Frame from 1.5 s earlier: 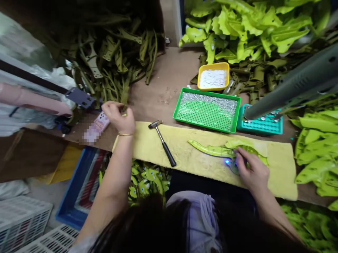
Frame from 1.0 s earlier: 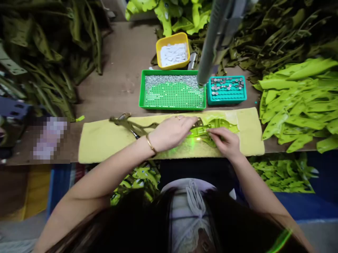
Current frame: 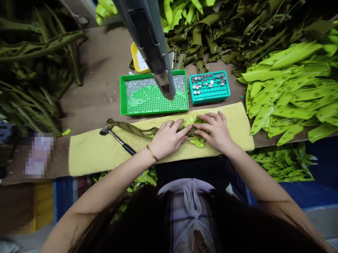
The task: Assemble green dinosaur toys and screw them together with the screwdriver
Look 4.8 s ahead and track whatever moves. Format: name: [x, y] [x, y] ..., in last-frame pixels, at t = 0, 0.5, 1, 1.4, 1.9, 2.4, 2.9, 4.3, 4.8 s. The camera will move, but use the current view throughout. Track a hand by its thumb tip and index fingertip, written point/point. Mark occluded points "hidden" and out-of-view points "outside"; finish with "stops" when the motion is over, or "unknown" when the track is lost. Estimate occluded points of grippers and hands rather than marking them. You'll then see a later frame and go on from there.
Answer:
green dinosaur shell half, hollow side: [192, 126] [196, 128] [188, 129] [195, 124] [195, 124] [195, 123] [197, 125] stops
long olive openwork bow limb: [148, 132] [154, 131] [157, 137] [148, 142] [147, 142] [148, 140] stops
left hand: [185, 136]/[190, 126] [144, 136]/[139, 131] [162, 139]/[151, 127] [190, 133]/[189, 133] [193, 135]/[191, 132] [187, 134]/[190, 133] [188, 143]/[189, 134] [195, 140]/[191, 140] [195, 139]/[192, 140]
right hand: [194, 132]/[192, 126] [196, 131]/[194, 125] [190, 131]/[187, 124] [185, 145]/[192, 126] [195, 139]/[197, 121] [193, 137]/[191, 134] [197, 138]/[194, 137] [201, 144]/[199, 141] [200, 144]/[198, 141]

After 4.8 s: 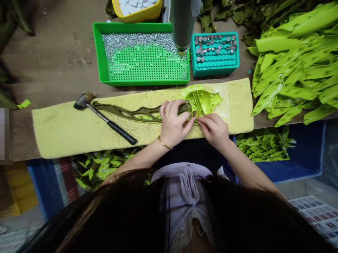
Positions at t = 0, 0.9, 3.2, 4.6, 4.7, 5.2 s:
long olive openwork bow limb: [142, 113] [141, 112] [140, 109] [125, 105] [116, 98] [126, 97]
green dinosaur shell half with blue eye: hidden hidden [147, 151] [191, 103] [192, 102] [184, 101]
right hand: [200, 123]/[197, 120] [199, 120]/[198, 115] [166, 163]/[158, 140] [203, 113]/[200, 88] [203, 112]/[203, 87] [217, 88]/[215, 104]

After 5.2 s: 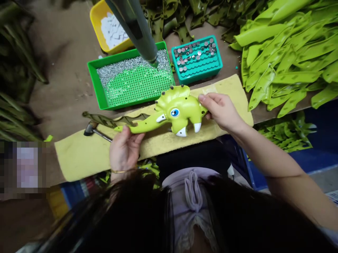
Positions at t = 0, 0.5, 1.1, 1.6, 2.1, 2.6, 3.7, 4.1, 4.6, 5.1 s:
long olive openwork bow limb: [121, 121] [109, 135] [96, 150] [136, 130] [121, 134] [122, 135] [122, 132] [117, 130] [114, 130] [100, 132]
green dinosaur shell half with blue eye: [173, 113] [173, 114] [195, 98] [179, 113] [181, 112] [187, 116] [193, 113] [190, 111] [189, 106] [180, 114]
second long olive openwork bow limb: hidden hidden hidden hidden hidden [310, 28] outside outside outside [279, 33]
left hand: [125, 126]/[127, 127] [159, 129]/[160, 115] [151, 130]/[149, 118] [132, 142]/[140, 135] [191, 113]/[182, 92] [192, 124]/[193, 92] [202, 123]/[191, 106] [201, 120]/[190, 103] [198, 116]/[187, 100] [187, 119]/[185, 108]
right hand: [200, 97]/[205, 110] [198, 122]/[191, 106] [158, 124]/[153, 114] outside outside [301, 71]/[318, 53] [216, 107]/[210, 99] [202, 106]/[208, 93] [194, 100]/[196, 104] [191, 8]/outside

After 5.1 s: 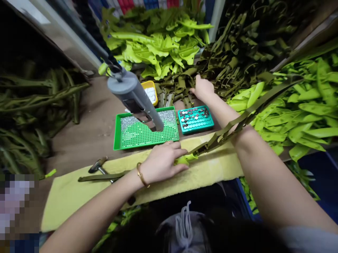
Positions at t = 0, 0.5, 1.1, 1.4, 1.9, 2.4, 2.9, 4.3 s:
long olive openwork bow limb: [114, 176] [100, 184] [105, 190] [102, 193] [133, 185] [135, 176] [150, 177] [158, 179]
green dinosaur shell half with blue eye: [182, 160] [181, 154] [182, 159] [179, 161] [194, 165] [186, 167] [195, 167] [184, 162]
second long olive openwork bow limb: [246, 116] [230, 95] [240, 96] [235, 97] [272, 127] [245, 104] [251, 102] [243, 121]
short olive cover piece: hidden [243, 131] [206, 142] [203, 141] [215, 158] [206, 142] [212, 142] [220, 145]
green tail half, hollow side: hidden hidden hidden hidden hidden hidden [232, 153] [231, 136]
left hand: [188, 166]/[187, 154] [194, 152]/[192, 139] [198, 155]/[195, 141] [196, 156]/[195, 142] [208, 174]/[199, 160] [210, 152]/[203, 147] [221, 151]/[211, 145] [219, 154]/[219, 133]
right hand: [192, 89]/[197, 78] [231, 136]/[239, 127] [201, 150]/[211, 141] [200, 152]/[210, 140] [197, 164]/[199, 161] [243, 140]/[257, 134] [238, 162]/[228, 146] [221, 147]/[219, 144]

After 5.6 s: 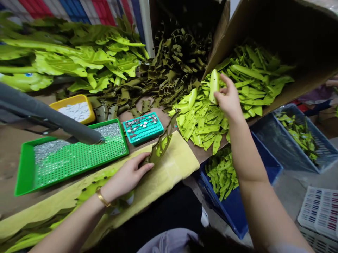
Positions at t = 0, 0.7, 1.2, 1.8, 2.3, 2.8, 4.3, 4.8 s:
long olive openwork bow limb: [45, 220] [15, 239] [15, 237] [26, 228] [20, 222] [29, 225] outside outside
green dinosaur shell half with blue eye: [100, 188] [111, 202] [114, 203] [97, 190] [106, 206] [112, 199] [75, 212] [70, 211]
second long olive openwork bow limb: [165, 139] [164, 150] [161, 148] [165, 138] [168, 142] [171, 138] [135, 182] [135, 176]
short olive cover piece: [148, 160] [144, 178] [141, 181] [141, 168] [139, 172] hidden [118, 198] [120, 194]
green tail half, hollow side: [163, 145] [163, 155] [155, 168] hidden hidden hidden hidden hidden
green tail half, smooth side: [214, 86] [174, 148] [157, 166] [161, 153] [159, 161] [162, 159] [140, 183] [138, 183]
grey electric screwdriver: [45, 118] [45, 118] [45, 118] [45, 118] [45, 118] [45, 118] [95, 103] [122, 107]
left hand: [154, 161]/[155, 154] [157, 170]/[156, 170] [158, 170]/[156, 170] [156, 170]/[153, 164] [157, 176]/[150, 170] [169, 163]/[156, 164] [105, 147]/[103, 135] [119, 197]/[130, 185]
right hand: [214, 92]/[216, 80] [175, 152]/[170, 148] [158, 174]/[149, 164] [159, 163]/[162, 153] [165, 155]/[166, 158] [169, 150]/[171, 158] [58, 126]/[78, 113] [97, 121]/[99, 114]

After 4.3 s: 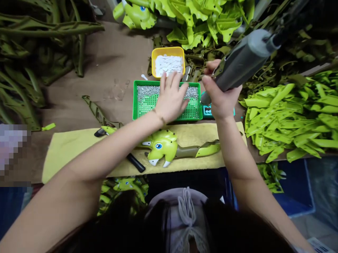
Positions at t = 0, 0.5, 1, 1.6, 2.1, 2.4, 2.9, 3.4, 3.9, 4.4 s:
long olive openwork bow limb: [103, 118] [105, 115] [99, 116] [91, 122] [96, 121] [90, 117] [83, 116] [89, 125] [88, 124] [84, 119]
green dinosaur shell half with blue eye: [160, 144] [157, 141] [157, 142] [147, 138] stops
second long olive openwork bow limb: [203, 147] [203, 142] [205, 143] [203, 130] [200, 130] [195, 134] [195, 132] [195, 133] [193, 135] [191, 134]
short olive cover piece: [187, 151] [189, 149] [189, 150] [184, 140] stops
green tail half, smooth side: [208, 150] [204, 148] [204, 149] [201, 138] [199, 138] [197, 138] [196, 138] [192, 141] stops
grey electric screwdriver: [240, 65] [232, 77] [225, 80] [276, 145] [258, 135] [238, 81] [229, 82] [239, 147] [227, 143] [225, 88]
left hand: [191, 107]/[192, 96] [187, 151]/[194, 146] [188, 153]/[194, 146] [185, 146]/[189, 139] [187, 145]/[188, 138] [181, 143]/[184, 138] [181, 144]/[180, 140] stops
right hand: [204, 75]/[208, 68] [204, 81]/[200, 74] [202, 80]/[207, 79] [239, 139]/[250, 130] [222, 128]/[233, 118] [210, 84]/[222, 72] [202, 85]/[213, 77] [213, 153]/[223, 132] [201, 141]/[207, 123] [188, 93]/[199, 81]

